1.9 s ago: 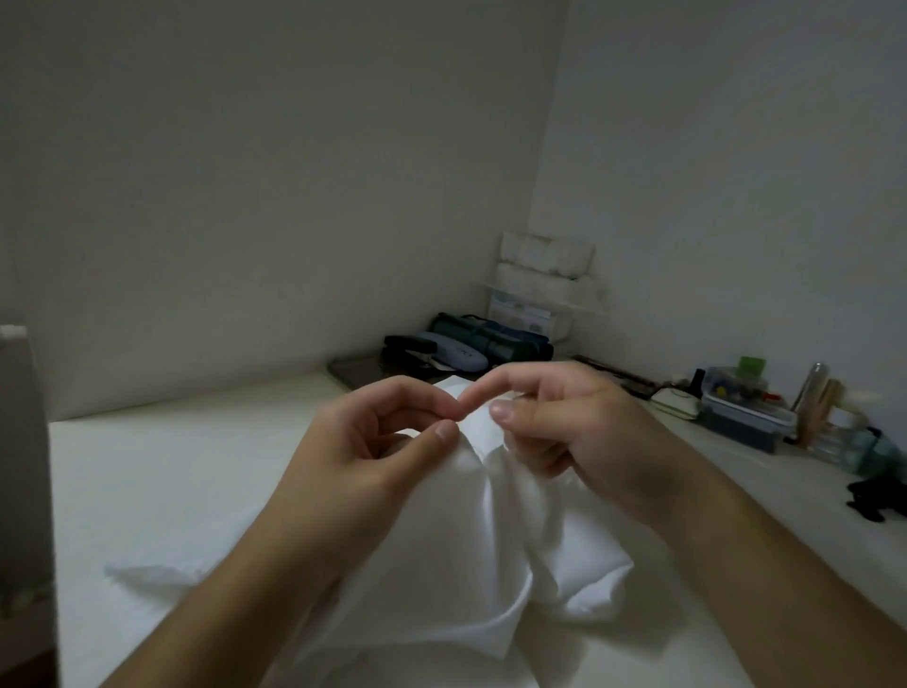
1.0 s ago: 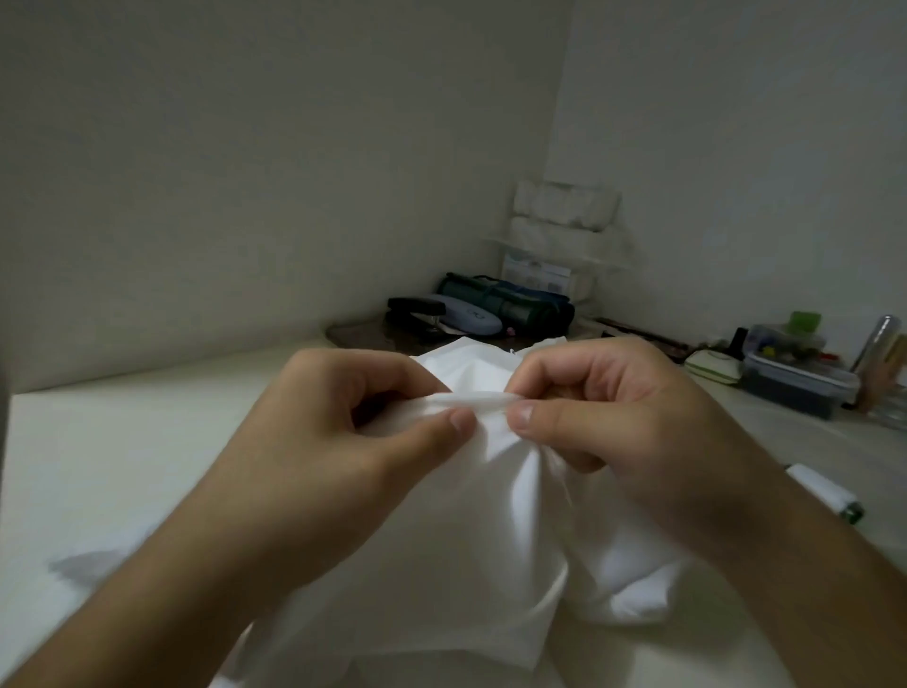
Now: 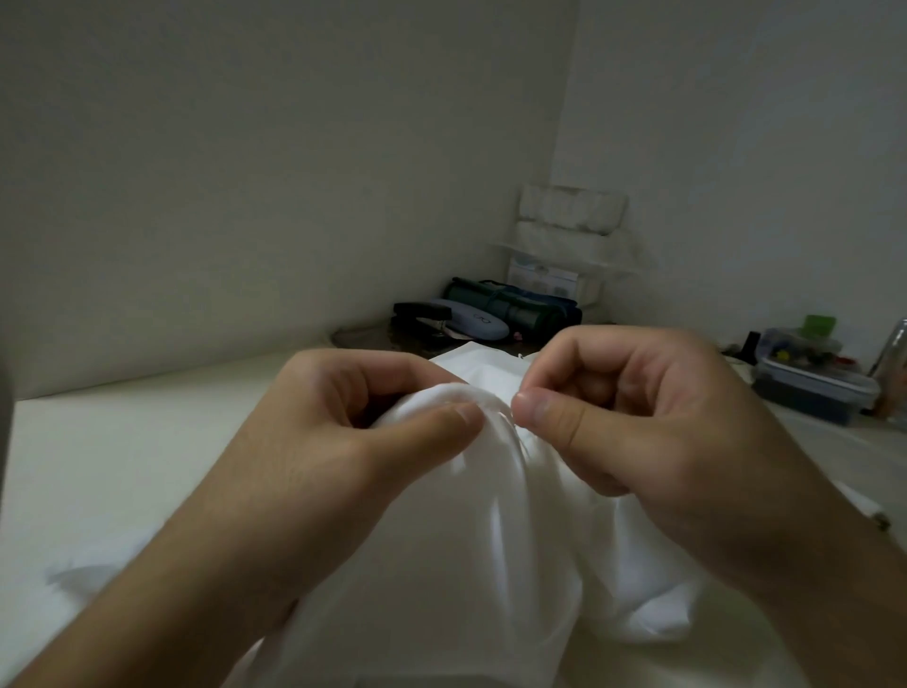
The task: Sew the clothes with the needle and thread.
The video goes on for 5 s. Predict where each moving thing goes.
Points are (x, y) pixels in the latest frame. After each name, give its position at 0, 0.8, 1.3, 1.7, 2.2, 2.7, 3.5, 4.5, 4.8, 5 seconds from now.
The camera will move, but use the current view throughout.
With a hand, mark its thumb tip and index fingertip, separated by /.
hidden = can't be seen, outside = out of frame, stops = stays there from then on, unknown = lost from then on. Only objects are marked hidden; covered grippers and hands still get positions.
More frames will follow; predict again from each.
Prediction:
white fabric garment: (461, 546) (461, 548) (458, 549) (458, 551) (456, 570) (450, 598) (446, 590) stops
sewing needle with white thread: (509, 414) (549, 346) (504, 417) (504, 419) (500, 426) (497, 433) stops
left hand: (472, 412)/(490, 403) (477, 413)/(493, 405) (474, 416)/(490, 407) (491, 419)/(500, 406) (503, 416)/(494, 420) (478, 415)/(482, 438) (469, 418)/(472, 452) (481, 425)/(487, 447) (471, 416)/(474, 436) (480, 420)/(487, 439)
right hand: (502, 411)/(525, 431) (575, 377)/(539, 400) (519, 435)/(535, 477) (516, 431)/(536, 479) (503, 433)/(478, 434) (510, 442)/(523, 455) (510, 443)/(516, 464) (488, 431)/(515, 460) (512, 439)/(519, 458) (501, 428)/(516, 453)

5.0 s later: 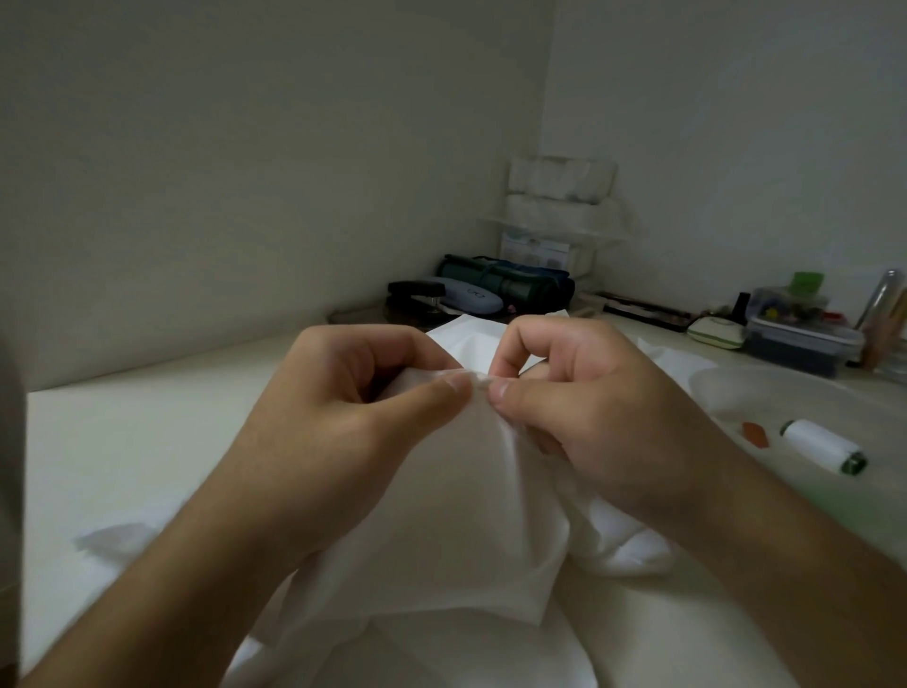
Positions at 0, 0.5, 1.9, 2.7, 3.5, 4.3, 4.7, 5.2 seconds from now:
white fabric garment: (446, 525) (449, 523) (446, 512) (446, 515) (443, 507) stops
sewing needle with white thread: (483, 390) (491, 377) (497, 355) (522, 308) (483, 365) (481, 367) (482, 361) (474, 389)
left hand: (468, 374)/(476, 393) (452, 360)/(460, 383) (477, 372)/(474, 370) (454, 355)/(460, 363) (441, 353)/(473, 370) (440, 354)/(454, 384) (438, 361)/(453, 387) (436, 358)/(450, 379)
right hand: (491, 385)/(506, 408) (505, 388)/(510, 394) (512, 360)/(509, 375) (541, 320)/(514, 351) (498, 368)/(517, 398) (496, 363)/(513, 389) (500, 370)/(514, 397) (493, 387)/(508, 406)

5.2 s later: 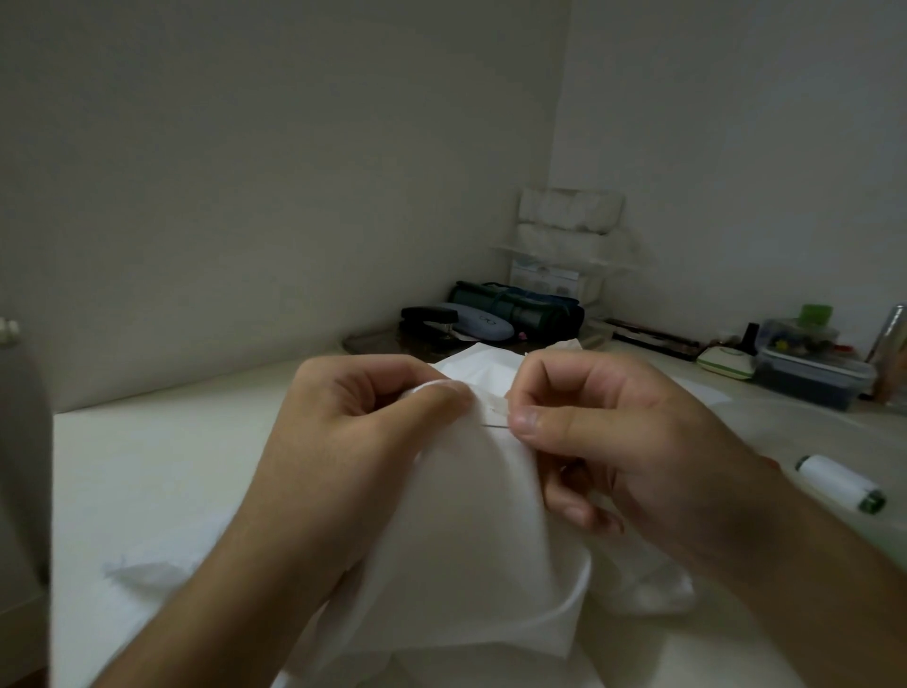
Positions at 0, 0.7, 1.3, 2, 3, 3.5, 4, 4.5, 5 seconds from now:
white fabric garment: (465, 542) (468, 538) (470, 542) (471, 543) (473, 564) (473, 569) (470, 570) (485, 529) (482, 544)
sewing needle with white thread: (499, 426) (508, 403) (510, 413) (514, 411) (502, 424) (506, 411) (481, 384) (530, 338) (566, 324)
left hand: (463, 396)/(475, 415) (466, 389)/(481, 410) (477, 396)/(487, 416) (471, 393)/(483, 415) (495, 420)/(501, 446) (491, 411)/(495, 438) (486, 407)/(495, 428) (532, 366)/(528, 393) (528, 386)/(525, 410)
right hand: (518, 425)/(532, 444) (521, 406)/(538, 431) (515, 410)/(547, 431) (523, 418)/(551, 434) (504, 424)/(510, 439) (509, 419)/(518, 428) (508, 417)/(516, 423) (532, 378)/(541, 383) (513, 400)/(512, 386)

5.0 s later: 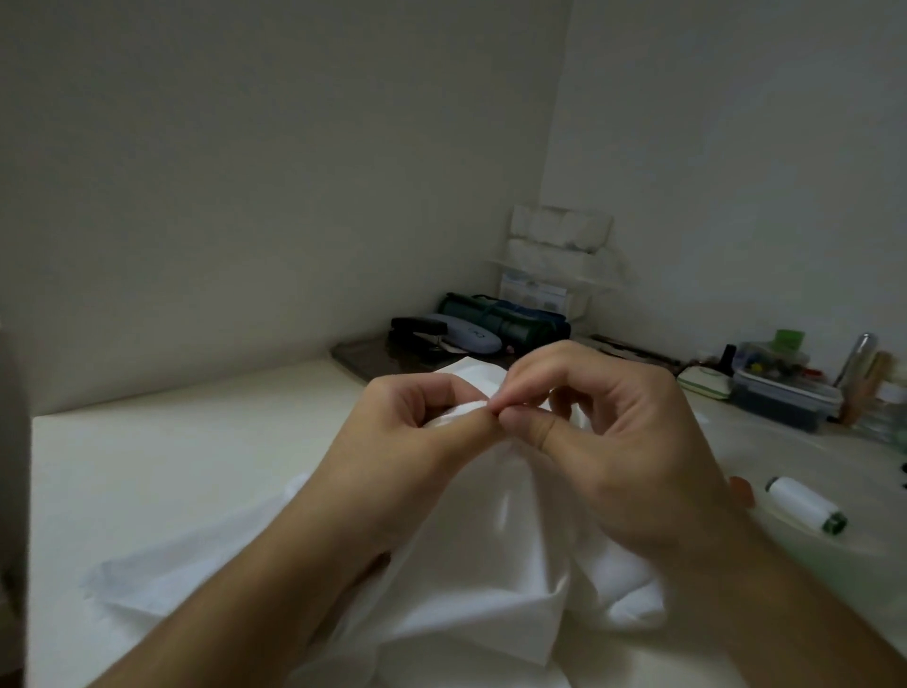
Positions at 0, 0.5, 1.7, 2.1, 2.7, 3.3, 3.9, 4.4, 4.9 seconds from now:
sewing needle with white thread: (554, 349) (590, 337) hidden hidden hidden hidden hidden (574, 342) (516, 399)
left hand: (516, 407)/(512, 430) (518, 416)/(533, 401) (503, 412)/(501, 428) (502, 415)/(507, 428) (513, 418)/(514, 430) (492, 416)/(501, 430) (488, 404)/(494, 399) (496, 409)/(494, 383) (492, 409)/(497, 388)
right hand: (501, 420)/(501, 408) (609, 335)/(597, 347) (583, 376)/(580, 377) (522, 412)/(527, 415) (513, 414)/(521, 427) (595, 410)/(592, 415) (546, 416)/(548, 440) (560, 362)/(513, 350) (528, 402)/(543, 420)

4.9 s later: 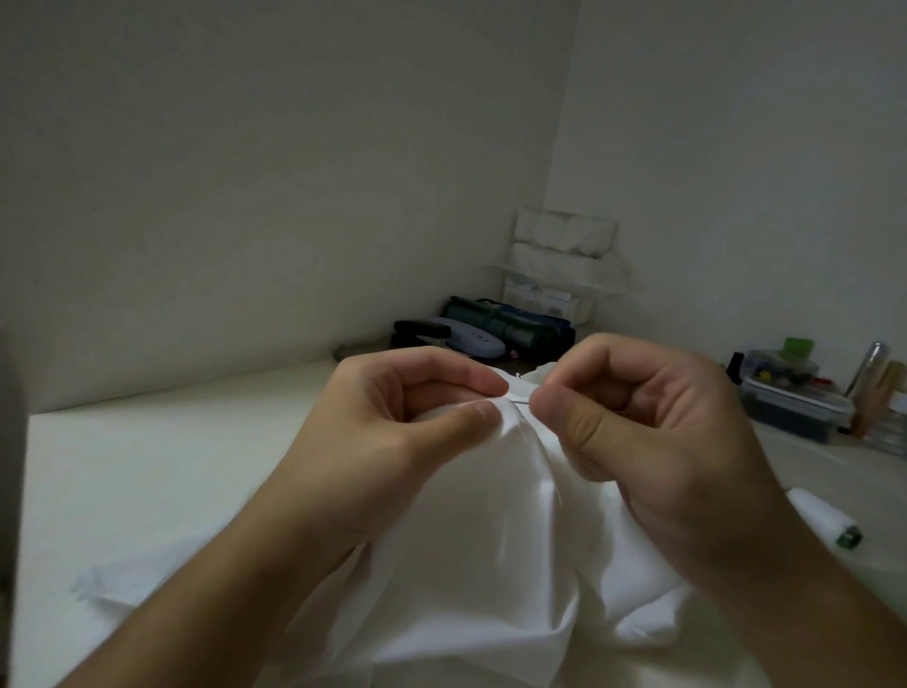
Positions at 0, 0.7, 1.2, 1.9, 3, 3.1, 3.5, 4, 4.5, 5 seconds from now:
white fabric garment: (465, 556) (458, 577) (455, 603) (455, 582) (455, 579) (457, 577) stops
sewing needle with white thread: (522, 403) (516, 430) (512, 446) hidden hidden (525, 397) (517, 428) stops
left hand: (495, 414)/(501, 392) (490, 421)/(503, 402) (495, 434)/(504, 413) (491, 422)/(487, 437) (493, 409)/(487, 429) (496, 417)/(494, 435) (487, 424)/(488, 444) stops
right hand: (534, 406)/(549, 425) (507, 420)/(560, 439) (519, 442)/(550, 460) (544, 386)/(567, 422) (556, 374)/(572, 404) (535, 417)/(545, 444) (527, 419)/(541, 448) (528, 423)/(544, 450) (524, 421)/(539, 449) (523, 423)/(548, 444)

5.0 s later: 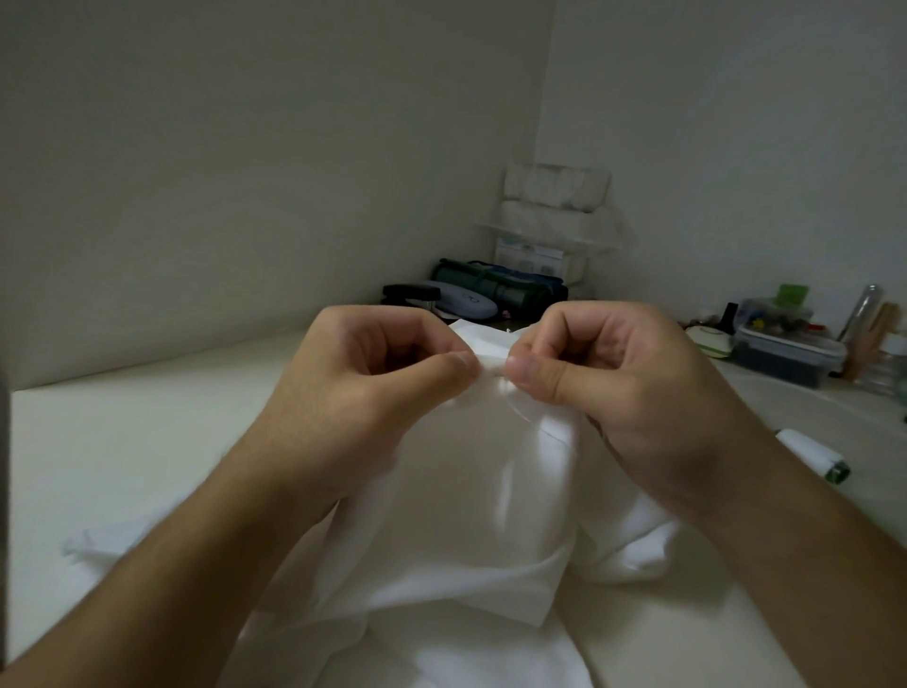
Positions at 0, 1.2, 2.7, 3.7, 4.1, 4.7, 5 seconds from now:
sewing needle with white thread: (502, 376) (455, 366) hidden hidden hidden hidden hidden
left hand: (474, 363)/(477, 389) (493, 374)/(492, 383) (514, 379)/(518, 392) (490, 375)/(494, 389) (482, 371)/(490, 388) (487, 376)/(493, 387) (476, 366)/(487, 385)
right hand: (509, 367)/(535, 387) (513, 350)/(512, 381) (594, 264)/(582, 282) (505, 368)/(509, 374) (576, 359)/(576, 373) (522, 346)/(534, 368) (575, 316)/(583, 341)

